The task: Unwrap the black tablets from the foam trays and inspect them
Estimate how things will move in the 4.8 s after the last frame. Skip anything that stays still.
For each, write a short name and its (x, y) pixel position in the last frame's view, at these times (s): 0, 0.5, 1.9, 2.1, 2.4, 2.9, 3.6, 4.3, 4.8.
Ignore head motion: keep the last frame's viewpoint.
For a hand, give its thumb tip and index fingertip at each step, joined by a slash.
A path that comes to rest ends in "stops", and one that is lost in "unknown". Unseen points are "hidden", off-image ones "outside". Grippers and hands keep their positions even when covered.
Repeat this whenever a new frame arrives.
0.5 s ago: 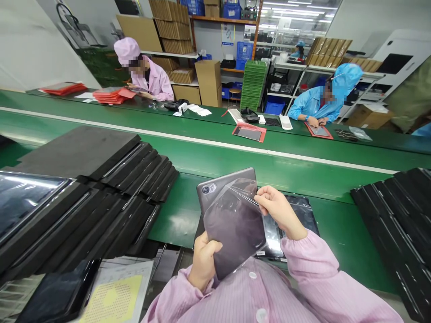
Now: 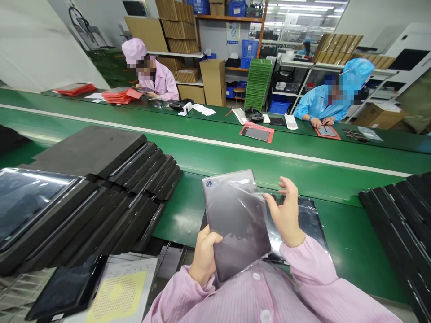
grey tablet with black screen: (236, 224) (239, 231) (264, 214) (260, 224) (257, 223) (207, 203) (223, 219) (225, 221) (285, 209)
grey tablet with black screen: (273, 235) (273, 235) (273, 235) (273, 235) (273, 235) (273, 235) (273, 235) (273, 224) (318, 232)
grey tablet with black screen: (310, 224) (310, 224) (310, 224) (310, 224) (310, 224) (310, 224) (303, 229) (302, 231) (338, 259)
black foam tray: (226, 219) (226, 219) (226, 219) (226, 219) (226, 219) (226, 219) (226, 219) (273, 230) (319, 236)
left hand: (220, 240)/(219, 237) (222, 245)/(222, 241) (233, 217)/(227, 192) (233, 236)/(238, 228) (233, 233)/(235, 222) (198, 208)/(195, 204) (215, 213)/(207, 205) (213, 213)/(206, 209) unknown
right hand: (267, 194)/(275, 186) (262, 191)/(267, 183) (298, 209)/(289, 199) (298, 212)/(289, 200) (292, 206)/(280, 194) (333, 206)/(329, 199) (311, 226)/(317, 228) (310, 226)/(313, 229) unknown

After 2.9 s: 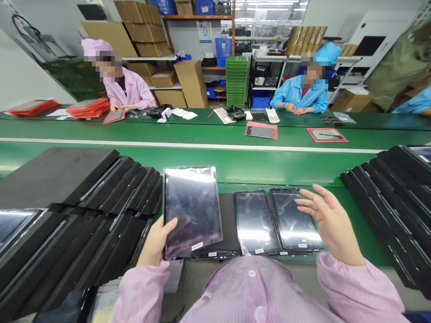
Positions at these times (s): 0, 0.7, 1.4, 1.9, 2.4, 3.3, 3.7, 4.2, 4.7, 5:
grey tablet with black screen: (193, 211) (215, 223) (217, 224) (273, 202) (318, 185) (326, 186) stops
grey tablet with black screen: (256, 222) (256, 222) (262, 220) (306, 218) (343, 217) stops
grey tablet with black screen: (296, 219) (293, 219) (292, 220) (324, 243) (361, 269) (363, 262) stops
black foam tray: (229, 229) (229, 229) (258, 227) (300, 224) (337, 221) stops
grey tablet with black screen: hidden hidden hidden hidden hidden (212, 228) (213, 226) (213, 219) stops
left hand: (184, 218)/(181, 214) (206, 218)/(198, 212) (205, 219)/(198, 216) unknown
right hand: (311, 194)/(310, 187) (301, 213)/(307, 214) (300, 214)/(303, 216) unknown

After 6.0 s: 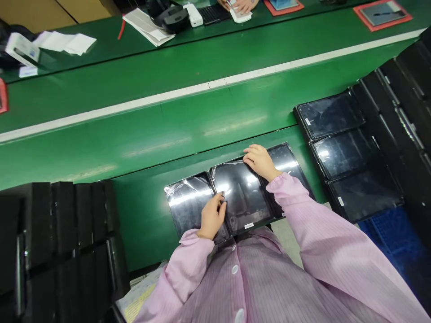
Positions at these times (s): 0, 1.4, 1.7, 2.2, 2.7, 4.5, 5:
grey tablet with black screen: (192, 206) (192, 206) (192, 206) (192, 206) (192, 206) (177, 224) (206, 216)
left hand: (222, 201)/(222, 190) (211, 191)/(222, 191) (256, 200)/(266, 196) (268, 186)/(263, 177) (264, 186)/(258, 169) (160, 231)/(161, 245) unknown
right hand: (243, 162)/(242, 166) (259, 196)/(254, 189) (281, 148)/(274, 145) (295, 185)/(296, 190) (308, 197)/(297, 198) unknown

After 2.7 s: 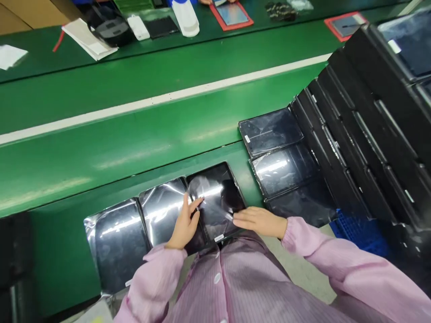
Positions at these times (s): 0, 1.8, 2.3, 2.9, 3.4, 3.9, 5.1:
grey tablet with black screen: (120, 247) (71, 274) (103, 263) (149, 246) (115, 266) (119, 276) (150, 227)
grey tablet with black screen: (167, 215) hidden hidden hidden (115, 277) (112, 292) (158, 221)
grey tablet with black screen: (218, 202) hidden hidden hidden (120, 282) (118, 298) (164, 220)
left hand: (197, 212)/(195, 192) (61, 280)/(53, 300) unknown

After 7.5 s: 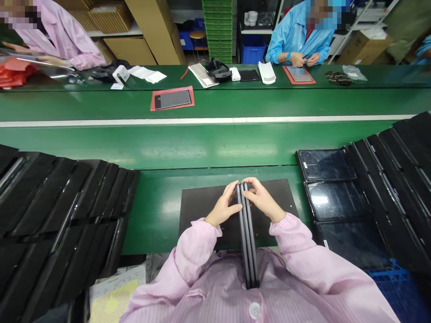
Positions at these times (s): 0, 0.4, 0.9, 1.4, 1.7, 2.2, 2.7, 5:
grey tablet with black screen: (244, 235) (244, 235) (245, 233) (244, 226) (254, 257) (251, 237) (247, 221) hidden
grey tablet with black screen: (248, 235) (248, 235) (249, 233) (248, 226) (261, 257) (257, 237) (253, 221) hidden
grey tablet with black screen: (252, 235) (252, 235) (253, 232) (253, 225) (266, 255) (262, 237) (256, 220) (308, 235)
left hand: (243, 205)/(240, 180) (243, 204)/(240, 180) (244, 203)/(239, 179) (238, 233)/(237, 208) (239, 200)/(253, 184) (240, 182)/(251, 175) unknown
right hand: (243, 193)/(242, 184) (243, 194)/(242, 183) (244, 203)/(244, 178) (258, 233)/(255, 214) (265, 206)/(255, 183) (261, 190)/(249, 174) (263, 204)/(265, 177) (339, 256)/(337, 274)

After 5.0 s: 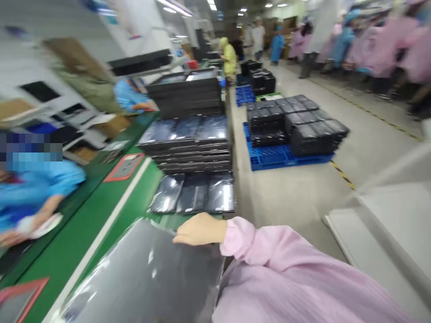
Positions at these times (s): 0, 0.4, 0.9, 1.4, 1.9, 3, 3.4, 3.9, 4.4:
grey tablet with black screen: hidden hidden hidden outside outside outside (140, 320) (166, 312) outside
grey tablet with black screen: (148, 278) (158, 303) outside (166, 258) (182, 245) (134, 298) stops

